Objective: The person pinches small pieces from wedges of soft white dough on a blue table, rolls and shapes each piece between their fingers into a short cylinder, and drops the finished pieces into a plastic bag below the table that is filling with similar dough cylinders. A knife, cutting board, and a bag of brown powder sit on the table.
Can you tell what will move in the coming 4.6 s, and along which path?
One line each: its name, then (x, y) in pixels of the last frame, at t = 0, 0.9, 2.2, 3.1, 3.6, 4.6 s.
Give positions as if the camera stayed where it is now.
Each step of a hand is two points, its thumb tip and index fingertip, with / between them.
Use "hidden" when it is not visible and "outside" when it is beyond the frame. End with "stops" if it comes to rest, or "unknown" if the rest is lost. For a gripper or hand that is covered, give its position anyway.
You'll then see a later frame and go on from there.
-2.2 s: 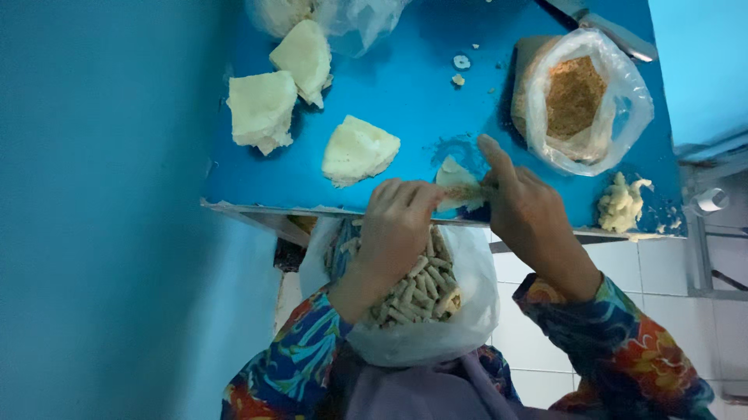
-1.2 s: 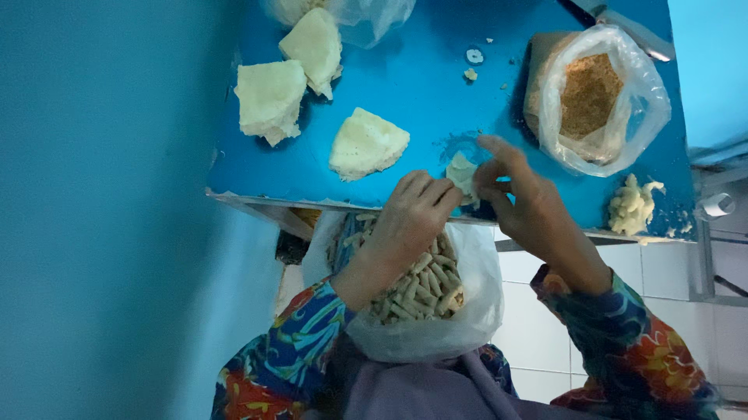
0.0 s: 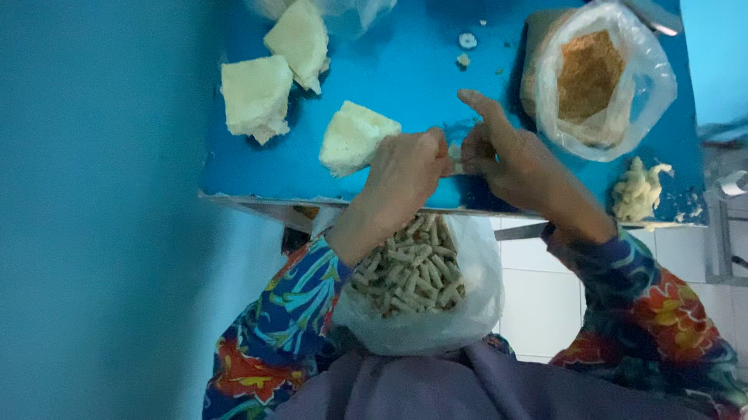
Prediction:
thin pale dough wrapper: (456, 162) (458, 177) (450, 170) (453, 185) hidden hidden
thin pale dough wrapper: hidden hidden hidden hidden (356, 130) (445, 156)
left hand: (443, 161)/(430, 164) (470, 204)/(445, 175) (421, 173)/(427, 151) (406, 185)/(427, 153) (339, 149)/(331, 126) (436, 160)/(432, 148)
right hand: (472, 163)/(466, 95) (484, 200)/(467, 155) (500, 160)/(500, 97) (464, 179)/(460, 127) (383, 167)/(362, 98) (464, 156)/(455, 85)

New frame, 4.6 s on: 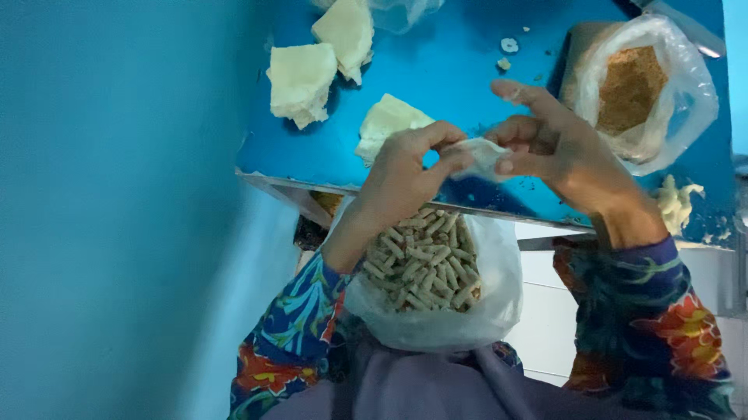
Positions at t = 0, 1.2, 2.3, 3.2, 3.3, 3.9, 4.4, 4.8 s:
thin pale dough wrapper: (479, 157) (481, 181) (481, 181) (471, 183) (473, 181) (482, 180) (476, 175) (471, 168)
left hand: (469, 160)/(466, 149) (439, 206)/(461, 192) (441, 196)/(440, 183) (449, 184)/(443, 186) (452, 187)/(445, 187) (444, 209)/(469, 186) (455, 206)/(465, 191) (457, 190)/(465, 182)
right hand: (499, 158)/(496, 89) (507, 149)/(470, 125) (585, 107)/(608, 74) (489, 200)/(473, 157) (500, 191)/(490, 146) (518, 187)/(509, 135) (505, 209)/(492, 146) (476, 181)/(460, 113)

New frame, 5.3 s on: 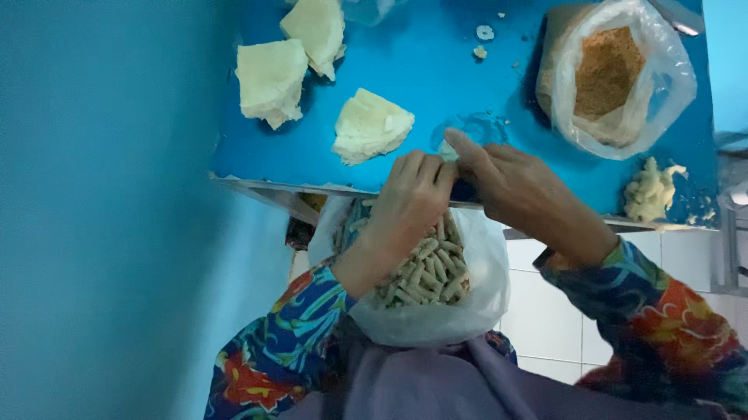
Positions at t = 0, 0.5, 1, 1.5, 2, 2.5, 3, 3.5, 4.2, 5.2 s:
thin pale dough wrapper: hidden hidden hidden hidden hidden (368, 123) (481, 150) (482, 136) (472, 169) (475, 171)
left hand: (436, 187)/(442, 175) (438, 177)/(442, 164) (435, 180)/(440, 162) (466, 199)/(442, 153) (350, 140)/(346, 130) (367, 175)/(372, 148) (441, 147)/(417, 98) (451, 144)/(460, 138) (435, 188)/(445, 180) (438, 193)/(451, 183)
right hand: (472, 178)/(453, 133) (467, 182)/(458, 126) (466, 170)/(455, 117) (479, 190)/(462, 147) (467, 162)/(450, 97) (382, 118)/(365, 61) (502, 131)/(477, 93) (517, 154)/(526, 95) (694, 227)/(669, 204) (506, 161)/(460, 143)

